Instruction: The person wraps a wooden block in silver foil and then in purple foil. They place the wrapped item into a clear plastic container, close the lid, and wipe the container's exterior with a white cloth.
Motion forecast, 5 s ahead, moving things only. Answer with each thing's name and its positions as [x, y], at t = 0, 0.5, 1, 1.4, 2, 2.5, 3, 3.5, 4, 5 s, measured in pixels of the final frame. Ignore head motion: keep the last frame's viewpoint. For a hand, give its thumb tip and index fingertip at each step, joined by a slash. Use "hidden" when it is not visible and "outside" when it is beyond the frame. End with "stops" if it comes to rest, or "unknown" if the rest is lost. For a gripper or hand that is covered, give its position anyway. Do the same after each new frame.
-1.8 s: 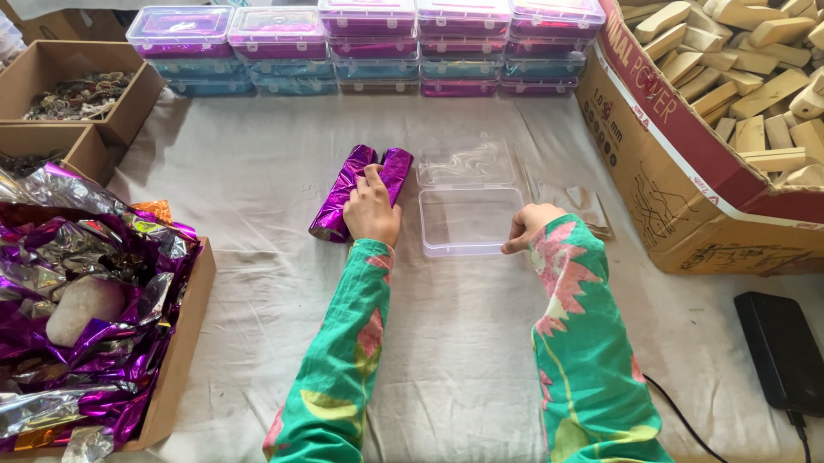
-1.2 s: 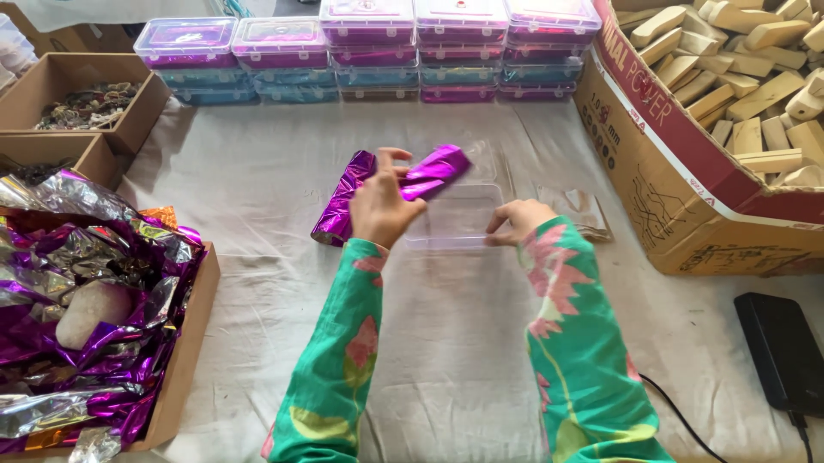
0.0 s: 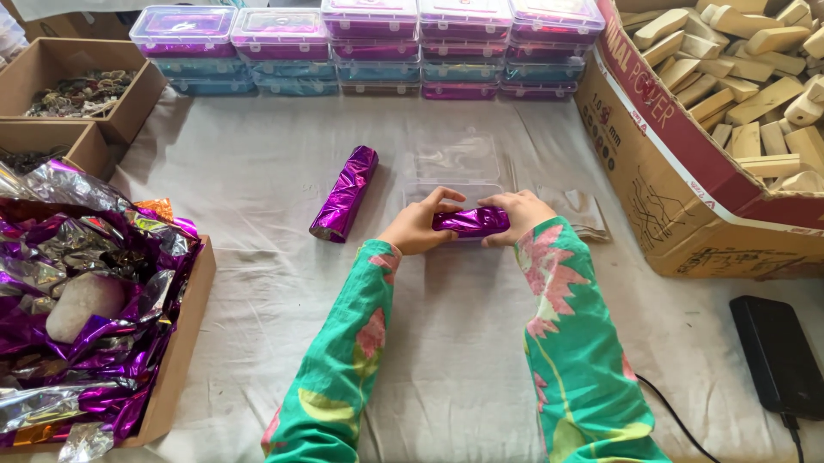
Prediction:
purple foil-wrapped block: [470, 221] [460, 226] [454, 224] [436, 226] stops
purple foil-wrapped block: [345, 194] [345, 194] [345, 194] [345, 194] [345, 194] [343, 186] [352, 186] [418, 154] [442, 146] [446, 144]
left hand: [454, 237]/[459, 199] [438, 222]/[442, 191] [406, 220]/[415, 184] [403, 209]/[405, 173] [374, 191]/[358, 165] [366, 190]/[315, 171] [359, 191]/[318, 170] [409, 162]/[376, 147] [429, 157]/[407, 143] [437, 163]/[432, 132]
right hand: [487, 246]/[482, 200] [487, 246]/[483, 199] [505, 222]/[489, 204] [511, 213]/[498, 193] [505, 205]/[500, 186] [497, 202]/[494, 191] [494, 204]/[493, 193] [439, 189]/[432, 176] [470, 165]/[436, 174] [477, 167]/[455, 163]

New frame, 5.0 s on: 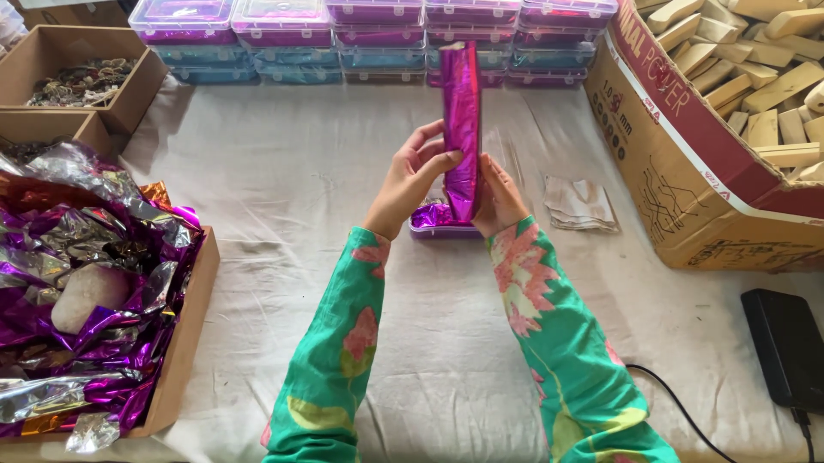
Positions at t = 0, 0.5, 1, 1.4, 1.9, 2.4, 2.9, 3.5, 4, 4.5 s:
purple foil-wrapped block: [462, 132] [464, 162] [464, 179] [468, 189] [462, 192] stops
left hand: [452, 153]/[447, 121] [440, 152]/[428, 137] [440, 192]/[435, 165] [432, 202]/[434, 178] [423, 203]/[430, 187] [433, 200]/[428, 193] [421, 190]/[423, 185] [414, 184]/[421, 156] [418, 195]/[415, 152] [416, 195]/[407, 154]
right hand: [492, 157]/[469, 153] [495, 167]/[500, 159] [485, 192]/[489, 158] [487, 200]/[486, 172] [491, 197]/[484, 194] [490, 197]/[488, 193] [509, 181]/[507, 175] [492, 182]/[493, 175] [509, 199]/[504, 159] [505, 192]/[517, 158]

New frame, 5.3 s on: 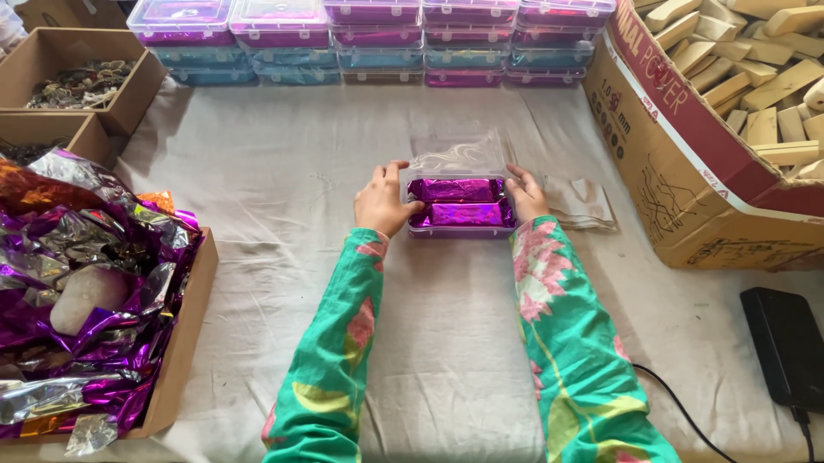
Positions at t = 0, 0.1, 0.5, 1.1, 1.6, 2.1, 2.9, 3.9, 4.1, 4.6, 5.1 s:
white cloth: [578, 203] [578, 203] [578, 203] [578, 203] [578, 203] [578, 203] [578, 203] [578, 203] [578, 203] [542, 179] [463, 187]
left hand: [423, 204]/[404, 165] [422, 207]/[405, 167] [418, 209]/[404, 170] [415, 210]/[390, 175] [411, 199]/[391, 176] [418, 203]/[393, 176] [414, 183]/[397, 169] [421, 191]/[396, 170] [417, 185]/[393, 166] [419, 166]/[408, 149] [457, 172]/[442, 145]
right hand: [509, 179]/[508, 165] [507, 181]/[508, 162] [509, 187]/[515, 157] [506, 190]/[506, 167] [507, 187]/[503, 172] [507, 187]/[503, 171] [513, 186]/[503, 169] [538, 186]/[548, 163] [550, 211]/[572, 180] [550, 181]/[550, 162] [496, 154]/[466, 155]

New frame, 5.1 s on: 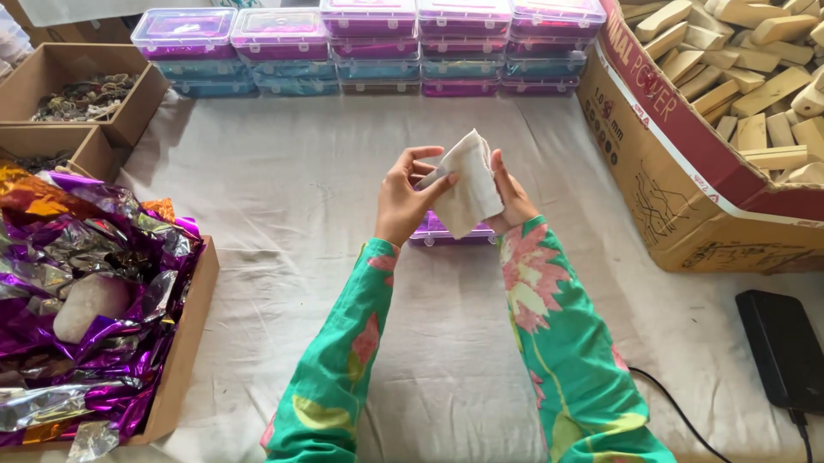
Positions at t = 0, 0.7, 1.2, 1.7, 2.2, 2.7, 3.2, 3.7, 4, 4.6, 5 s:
white cloth: [463, 183] [474, 212] [491, 202] [465, 199] [454, 200] [441, 203] [434, 208] [450, 205] [463, 207] [485, 195] [445, 212]
left hand: [457, 176]/[442, 150] [436, 183]/[413, 147] [416, 205]/[405, 177] [409, 204]/[402, 179] stops
right hand: [496, 158]/[466, 161] [489, 198]/[495, 158] [435, 250]/[452, 194] [423, 240]/[434, 194] [428, 236]/[446, 186] [415, 245]/[429, 190] [399, 260]/[415, 197] [412, 255]/[433, 193] [432, 233]/[448, 198] [446, 224]/[475, 173] [414, 244]/[431, 189]

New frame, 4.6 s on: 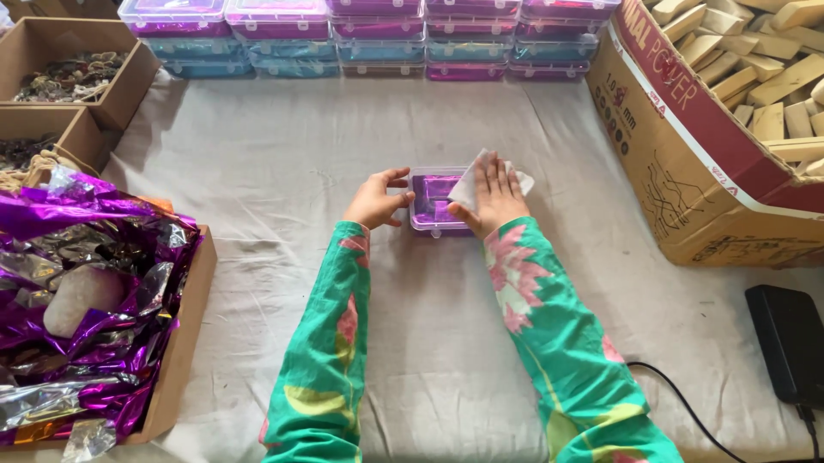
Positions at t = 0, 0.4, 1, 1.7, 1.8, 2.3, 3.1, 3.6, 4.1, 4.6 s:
white cloth: [489, 184] [445, 200] [448, 201] [449, 199] [441, 205] [446, 220] [492, 188] [450, 207] [466, 232] [442, 205]
right hand: [445, 213]/[475, 161] [412, 233]/[430, 178] [413, 232]/[433, 178] [412, 234]/[433, 177] [404, 244]/[422, 182] [396, 280]/[416, 208] [456, 200]/[495, 164] [401, 256]/[430, 191] [416, 264]/[480, 209] [393, 247]/[417, 188]

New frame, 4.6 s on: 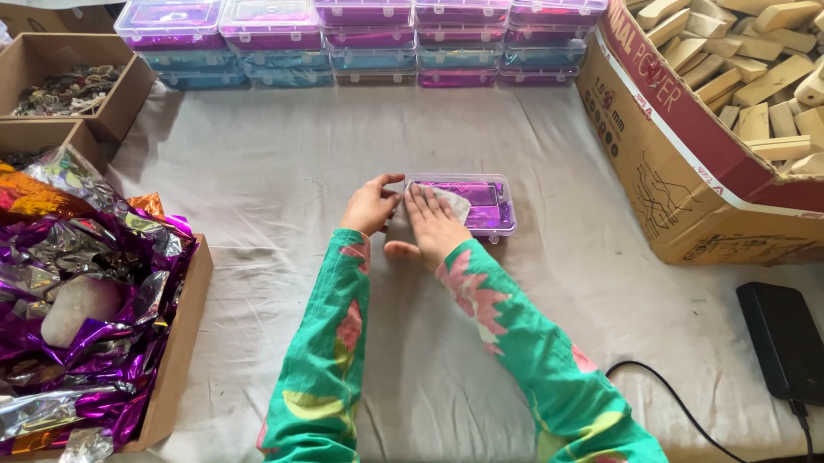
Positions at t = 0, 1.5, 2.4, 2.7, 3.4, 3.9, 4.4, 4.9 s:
clear plastic container with hinged lid: [461, 207] [450, 210] stops
white cloth: [436, 208] [426, 210] [471, 196] [418, 211] [431, 221] [481, 227] [432, 210] [481, 194]
left hand: [401, 195]/[401, 177] [393, 183]/[392, 180] [392, 190]/[393, 177] [384, 185]/[391, 177] [392, 191]/[393, 178] [396, 194]/[395, 177] [397, 179]/[393, 183] [401, 197]/[394, 177]
right hand: [388, 251]/[411, 191] [393, 245]/[408, 188] [424, 226]/[463, 173] [378, 259]/[395, 194] [384, 281]/[399, 208] [427, 252]/[489, 205] [394, 247]/[412, 187] [434, 219]/[472, 170]

